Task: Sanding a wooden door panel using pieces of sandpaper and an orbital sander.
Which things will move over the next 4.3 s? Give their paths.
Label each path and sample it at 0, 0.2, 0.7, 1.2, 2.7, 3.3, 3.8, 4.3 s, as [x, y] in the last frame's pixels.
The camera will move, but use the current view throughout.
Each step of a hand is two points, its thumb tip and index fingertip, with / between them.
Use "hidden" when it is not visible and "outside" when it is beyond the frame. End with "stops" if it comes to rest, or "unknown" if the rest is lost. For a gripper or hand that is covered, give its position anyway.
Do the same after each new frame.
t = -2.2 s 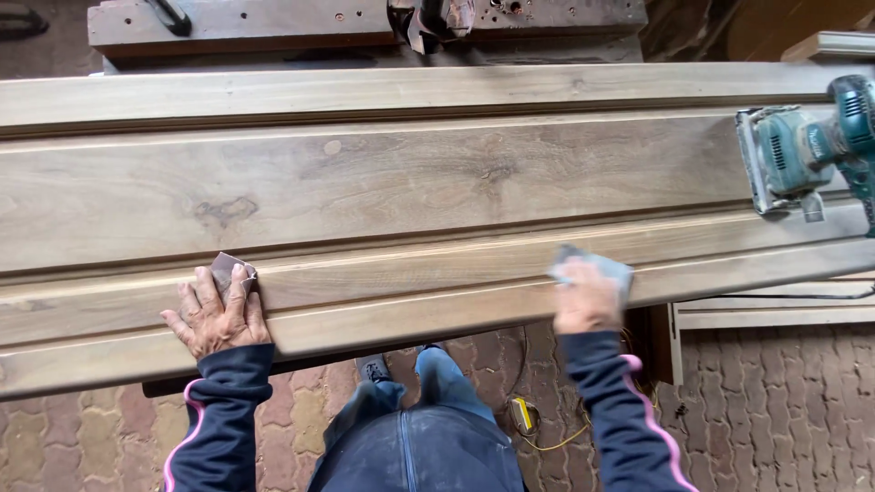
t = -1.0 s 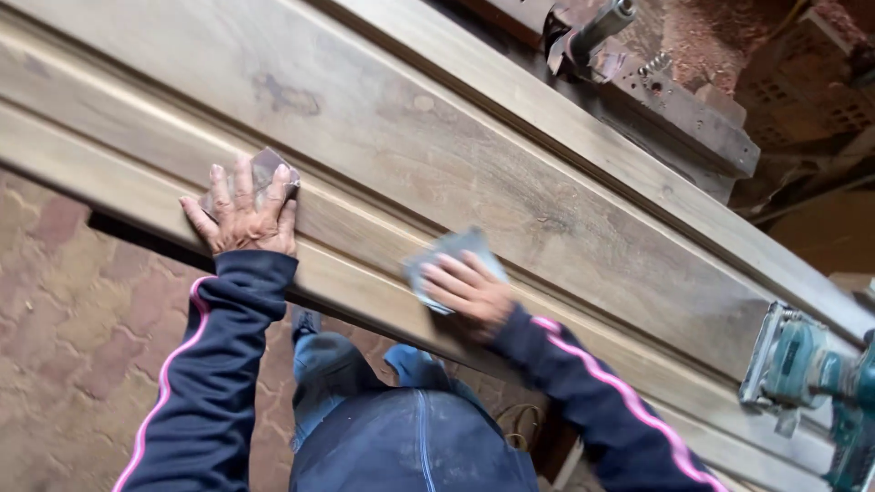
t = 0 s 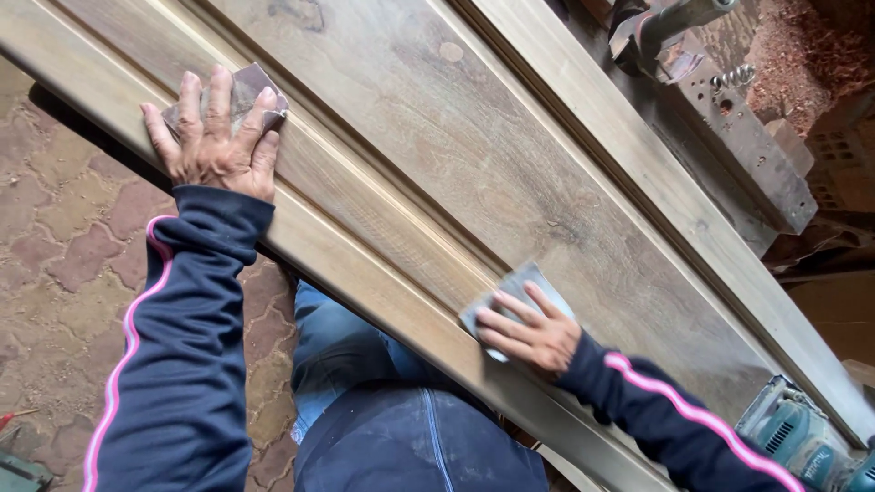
light blue-gray sandpaper sheet: [517, 312] [470, 273] [542, 354] [697, 473] [591, 408] [611, 444] [600, 430] [524, 350]
folded brown sandpaper: [249, 98] [244, 91] [307, 116] [451, 277] [469, 282] [467, 278] [463, 278] [366, 193]
left hand: [274, 138]/[269, 103] [269, 133]/[266, 101] [318, 160]/[324, 128] [419, 295]/[463, 282] [436, 304]/[481, 295] [434, 298]/[478, 290] [431, 294]/[476, 287] [339, 212]/[382, 198]
right hand: [507, 343]/[479, 326] [475, 315]/[443, 297] [514, 384]/[517, 345] [656, 447]/[675, 443] [603, 394]/[609, 384] [600, 408]/[602, 414] [592, 406]/[594, 404] [545, 359]/[547, 360]

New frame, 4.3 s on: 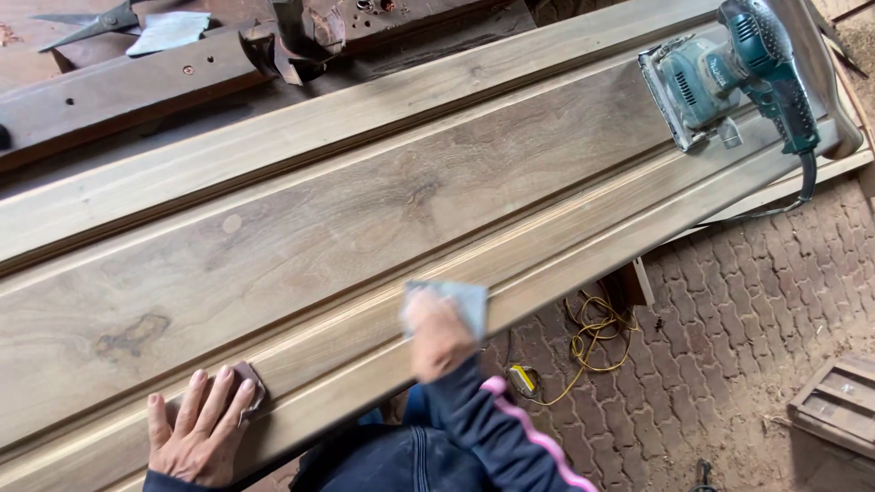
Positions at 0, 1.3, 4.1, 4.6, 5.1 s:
light blue-gray sandpaper sheet: [446, 309] [558, 273] [705, 180] [656, 175] [416, 292]
right hand: [460, 296]/[464, 293] [518, 265]/[520, 268] [675, 178]/[681, 176] [627, 183]/[631, 175] [412, 313]/[407, 287]

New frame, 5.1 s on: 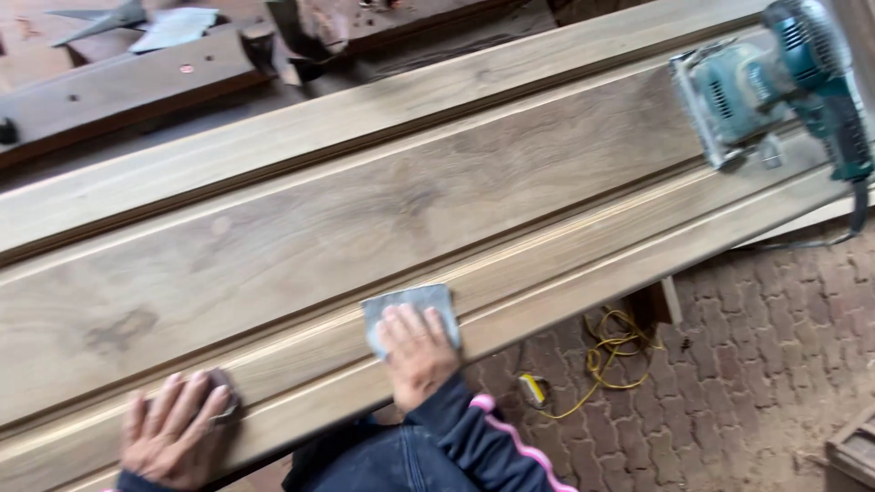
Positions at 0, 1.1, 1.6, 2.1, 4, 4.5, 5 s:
light blue-gray sandpaper sheet: [410, 320] [267, 405] [314, 395] [362, 378] [598, 251] [602, 256] [524, 288]
folded brown sandpaper: [213, 396] [117, 431] [118, 443] [111, 445] hidden hidden [249, 372]
left hand: [220, 428]/[219, 393] [125, 465]/[124, 431] [125, 474]/[122, 438] [120, 478]/[120, 441] unknown
right hand: [405, 342]/[401, 315] [263, 420]/[264, 397] [283, 406]/[290, 382] [328, 388]/[328, 366] [584, 263]/[582, 260] [582, 266]/[580, 268] [501, 314]/[500, 292]

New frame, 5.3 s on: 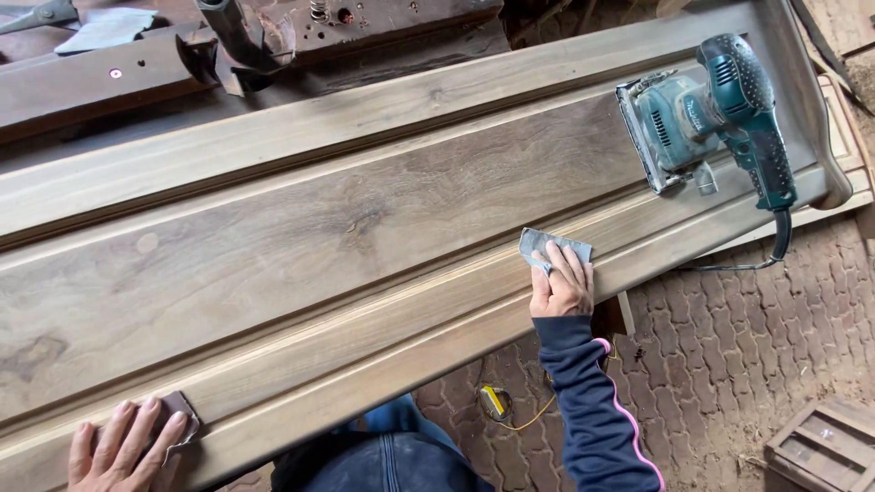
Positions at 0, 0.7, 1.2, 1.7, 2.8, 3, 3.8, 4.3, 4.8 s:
light blue-gray sandpaper sheet: [555, 253] [478, 298] [404, 342] [169, 445] [86, 468] [271, 398] [218, 418] [303, 395] [343, 381]
folded brown sandpaper: [171, 418] [171, 417] [168, 428] outside outside outside outside outside outside
left hand: [182, 446]/[176, 412] [178, 444]/[175, 409] [178, 458]/[175, 423] outside outside outside stops
right hand: [529, 275]/[527, 275] [459, 315]/[458, 312] [396, 370]/[388, 350] outside/[135, 473] outside/[57, 490] [259, 413]/[250, 401] [202, 435]/[192, 424] [282, 398]/[283, 390] [327, 387]/[318, 379]

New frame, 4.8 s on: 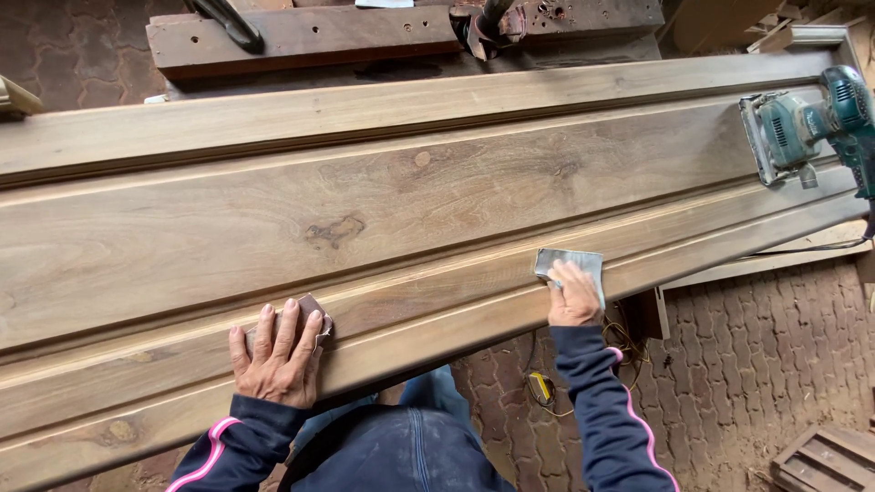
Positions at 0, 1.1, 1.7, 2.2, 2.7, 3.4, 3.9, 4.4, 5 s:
light blue-gray sandpaper sheet: [570, 275] [689, 241] [763, 214] [745, 212] [713, 220] [525, 273] [596, 257] [622, 260] [607, 268]
folded brown sandpaper: [306, 321] [451, 284] [405, 304] [395, 310] [447, 291] [419, 299] [421, 307] [418, 310] [411, 309]
left hand: [318, 346]/[315, 313] [450, 312]/[463, 280] [406, 330]/[410, 299] [399, 339]/[399, 303] [444, 319]/[455, 287] [442, 311]/[424, 293] [445, 311]/[422, 292] [444, 314]/[422, 295] [438, 315]/[416, 297]
right hand: [551, 282]/[547, 274] [672, 249]/[673, 243] [741, 220]/[739, 232] [726, 226]/[727, 214] [702, 240]/[699, 230] [555, 299]/[530, 300] [609, 277]/[592, 277] [637, 277]/[618, 278] [625, 285]/[602, 284]

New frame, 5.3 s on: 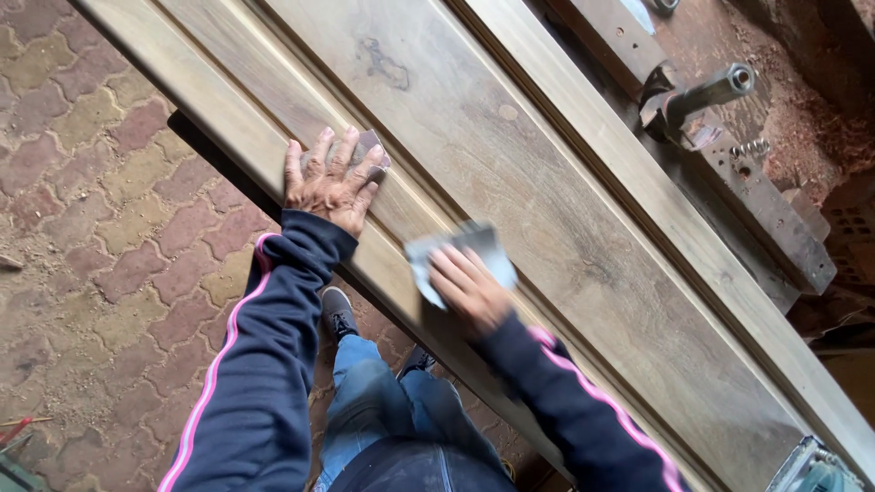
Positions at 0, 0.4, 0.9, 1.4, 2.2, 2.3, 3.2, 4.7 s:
light blue-gray sandpaper sheet: [459, 264] [606, 419] [517, 319] [608, 418] [601, 426] [675, 490] [646, 445] [677, 468]
folded brown sandpaper: [364, 154] [378, 157] [446, 231] [448, 233] [455, 241] [454, 242] [447, 242] [448, 236]
left hand: [375, 185]/[376, 148] [383, 189]/[387, 153] [448, 257]/[458, 227] [451, 262]/[457, 233] [454, 268]/[461, 238] [454, 269]/[460, 239] [449, 269]/[454, 237] [450, 265]/[453, 236]
right hand: [448, 291]/[431, 263] [593, 443]/[584, 419] [501, 357]/[497, 327] [577, 448]/[584, 418] [581, 457]/[585, 421] outside/[660, 481] [616, 461]/[636, 437] [644, 478]/[662, 458]

